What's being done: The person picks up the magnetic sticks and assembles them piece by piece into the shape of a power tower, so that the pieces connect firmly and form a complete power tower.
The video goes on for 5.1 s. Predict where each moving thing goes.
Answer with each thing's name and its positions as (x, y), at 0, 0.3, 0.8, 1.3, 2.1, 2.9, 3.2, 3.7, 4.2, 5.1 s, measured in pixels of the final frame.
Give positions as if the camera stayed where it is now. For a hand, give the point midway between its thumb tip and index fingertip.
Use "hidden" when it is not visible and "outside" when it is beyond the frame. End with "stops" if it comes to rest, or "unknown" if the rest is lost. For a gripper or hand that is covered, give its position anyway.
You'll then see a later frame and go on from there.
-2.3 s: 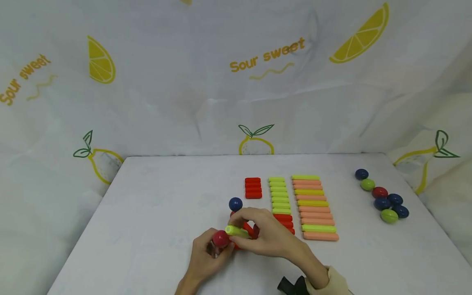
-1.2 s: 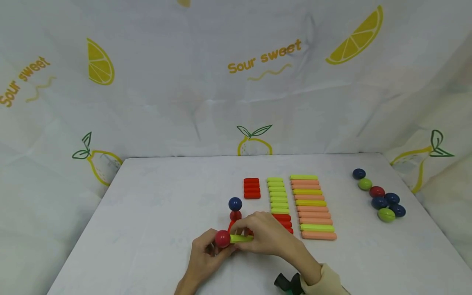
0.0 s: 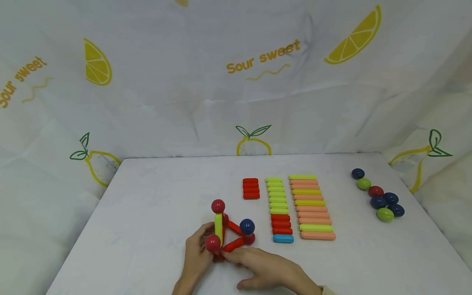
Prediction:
long yellow-green magnetic stick: (218, 225) (220, 226) (222, 225) (227, 228) (227, 228) (227, 222) (227, 224) (227, 225) (228, 225) (232, 217)
long peach magnetic stick: (318, 236) (318, 236) (308, 236) (309, 238) (246, 221) (230, 241) (230, 244) (231, 247) (231, 244) (225, 235)
left hand: (222, 234) (221, 236) (234, 238) (235, 240) (223, 240) (220, 241) (220, 241) (220, 242) (223, 242) (219, 232)
right hand: (233, 276) (238, 280) (313, 242) (314, 245) (245, 221) (227, 243) (228, 248) (230, 251) (231, 248) (236, 281)

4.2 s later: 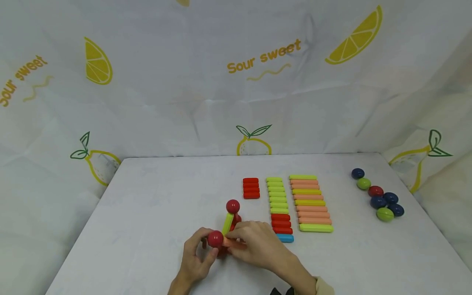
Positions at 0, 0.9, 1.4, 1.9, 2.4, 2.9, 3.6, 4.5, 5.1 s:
long yellow-green magnetic stick: (228, 225) (232, 216) (232, 216) (233, 215) (232, 216) (235, 218) (243, 226) (244, 228) hidden
long peach magnetic stick: (232, 243) (226, 235) (226, 234) (224, 232) (222, 230) (222, 223) (228, 227) stops
long yellow-green magnetic stick: (316, 228) (316, 228) (316, 228) (316, 228) (316, 228) (316, 228) (308, 229) (236, 225) (238, 242)
left hand: (223, 242) (220, 231) (219, 230) (220, 242) (238, 258) (233, 246) (231, 246) (228, 246) (227, 246)
right hand: (231, 248) (236, 280) (221, 288) (231, 259) (232, 254) (236, 259) (310, 236) (229, 228) (232, 246)

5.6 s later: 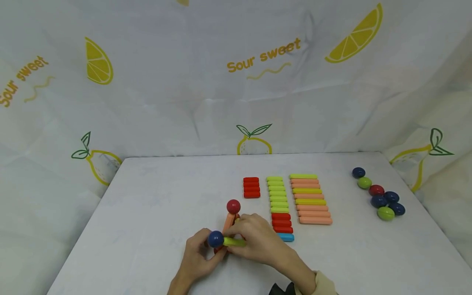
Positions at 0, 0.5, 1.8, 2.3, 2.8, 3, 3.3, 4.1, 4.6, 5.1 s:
long peach magnetic stick: (229, 223) (229, 225) (229, 225) (229, 225) (229, 225) (228, 225) (229, 222) (229, 223) (230, 216) (239, 223)
long yellow-green magnetic stick: (235, 242) (236, 242) (237, 242) (237, 242) (236, 243) (231, 243) (229, 243) (229, 241) (228, 239) (228, 235)
short red magnetic stick: (252, 195) (252, 195) (252, 203) (252, 195) (234, 222) (233, 233) (236, 235) (235, 237) (227, 230) (224, 229)
left hand: (229, 246) (233, 242) (237, 243) (237, 243) (237, 245) (237, 245) (237, 244) (237, 243) (223, 233) (226, 239)
right hand: (229, 246) (237, 239) (255, 206) (251, 199) (232, 228) (229, 237) (232, 242) (232, 245) (241, 247) (230, 256)

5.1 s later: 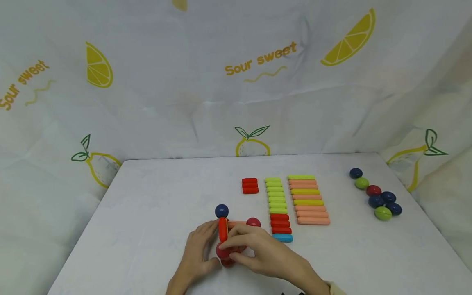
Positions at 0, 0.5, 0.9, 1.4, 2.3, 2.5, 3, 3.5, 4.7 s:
long yellow-green magnetic stick: (238, 233) (235, 245) (236, 244) (236, 245) hidden hidden (228, 247) hidden (221, 227)
long peach magnetic stick: (237, 224) (239, 225) (240, 227) (240, 226) hidden hidden hidden hidden (231, 241)
long yellow-green magnetic stick: (227, 235) (227, 231) (227, 230) (227, 230) hidden hidden hidden hidden (234, 225)
short red magnetic stick: (223, 229) (223, 226) (224, 225) (224, 225) (223, 224) (223, 224) (224, 224) (224, 223) (235, 218)
short red magnetic stick: (250, 191) (250, 191) (248, 191) (249, 199) (231, 236) (232, 238) (234, 236) (234, 238) (217, 223)
left hand: (224, 240) (236, 246) (235, 246) stops
right hand: (229, 256) (236, 219) (250, 195) (251, 202) (228, 243) (229, 245) (233, 244) (232, 244) (236, 206)

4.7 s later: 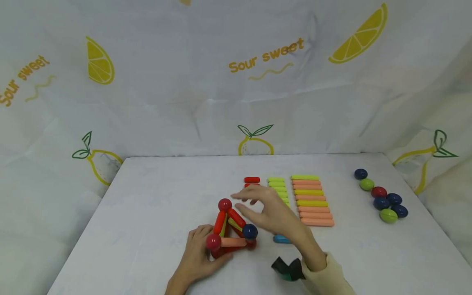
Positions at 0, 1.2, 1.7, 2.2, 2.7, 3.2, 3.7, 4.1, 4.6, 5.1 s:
long yellow-green magnetic stick: (223, 227) (224, 227) hidden hidden hidden (225, 238) (232, 239) stops
long peach magnetic stick: (233, 242) (234, 243) (227, 244) hidden hidden hidden (239, 221) stops
long yellow-green magnetic stick: (236, 225) hidden hidden hidden (234, 227) (230, 219) stops
short red magnetic stick: (237, 218) hidden hidden (233, 212) (236, 219) (227, 212) (224, 214) stops
short red magnetic stick: (219, 223) (219, 223) (220, 222) (220, 222) (221, 231) (225, 231) (232, 230) stops
short red magnetic stick: (249, 186) (233, 215) (232, 235) (231, 239) (237, 239) (242, 223) (242, 215) stops
short red magnetic stick: (252, 179) (252, 179) (252, 179) (252, 179) (252, 179) (252, 179) (250, 180) (251, 180) (234, 185) (233, 192)
left hand: (234, 245) (234, 248) (235, 246) (234, 248) (233, 240) (228, 237) (231, 239) stops
right hand: (239, 207) (231, 217) (230, 240) (233, 243) (250, 233) (249, 212) (254, 182) (254, 182) (237, 188) (237, 195)

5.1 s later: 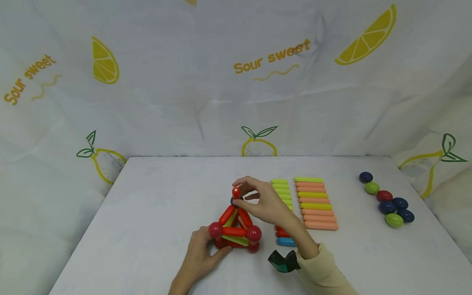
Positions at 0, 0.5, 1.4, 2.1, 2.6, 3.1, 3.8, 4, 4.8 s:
magnetic stick and ball tower: (235, 229) (236, 228) (236, 228) (234, 227) (238, 232) (238, 235) (238, 219) stops
long yellow-green magnetic stick: (235, 240) (235, 240) (235, 241) (235, 240) (251, 238) (248, 228) (245, 215) stops
long peach magnetic stick: (241, 222) (242, 222) (242, 222) (240, 222) (236, 225) (233, 230) (234, 214) stops
long yellow-green magnetic stick: (230, 220) (231, 220) (231, 220) (229, 221) (228, 244) (234, 251) (241, 233) stops
short red magnetic stick: (226, 216) (226, 216) (227, 216) (224, 217) (229, 237) (233, 244) (240, 224) stops
short red magnetic stick: (234, 232) (234, 232) (234, 231) (235, 231) (248, 232) (247, 230) (247, 209) stops
short red magnetic stick: (245, 217) (245, 217) (245, 217) (242, 216) (235, 217) (230, 223) (229, 210) stops
short red magnetic stick: (237, 194) (236, 194) (236, 194) (232, 194) (217, 214) (214, 229) (221, 218) stops
short light blue magnetic stick: (286, 242) (286, 241) (267, 221) (254, 222) (252, 206) (242, 204) (237, 188) stops
short red magnetic stick: (282, 234) (282, 234) (282, 234) (282, 234) (286, 236) (284, 239) (259, 214) stops
left hand: (234, 241) (234, 241) (234, 240) (233, 240) (235, 242) (241, 245) (246, 230) stops
right hand: (240, 196) (279, 228) (268, 224) (269, 226) (290, 245) (286, 242) (261, 215) (261, 218) (346, 196)

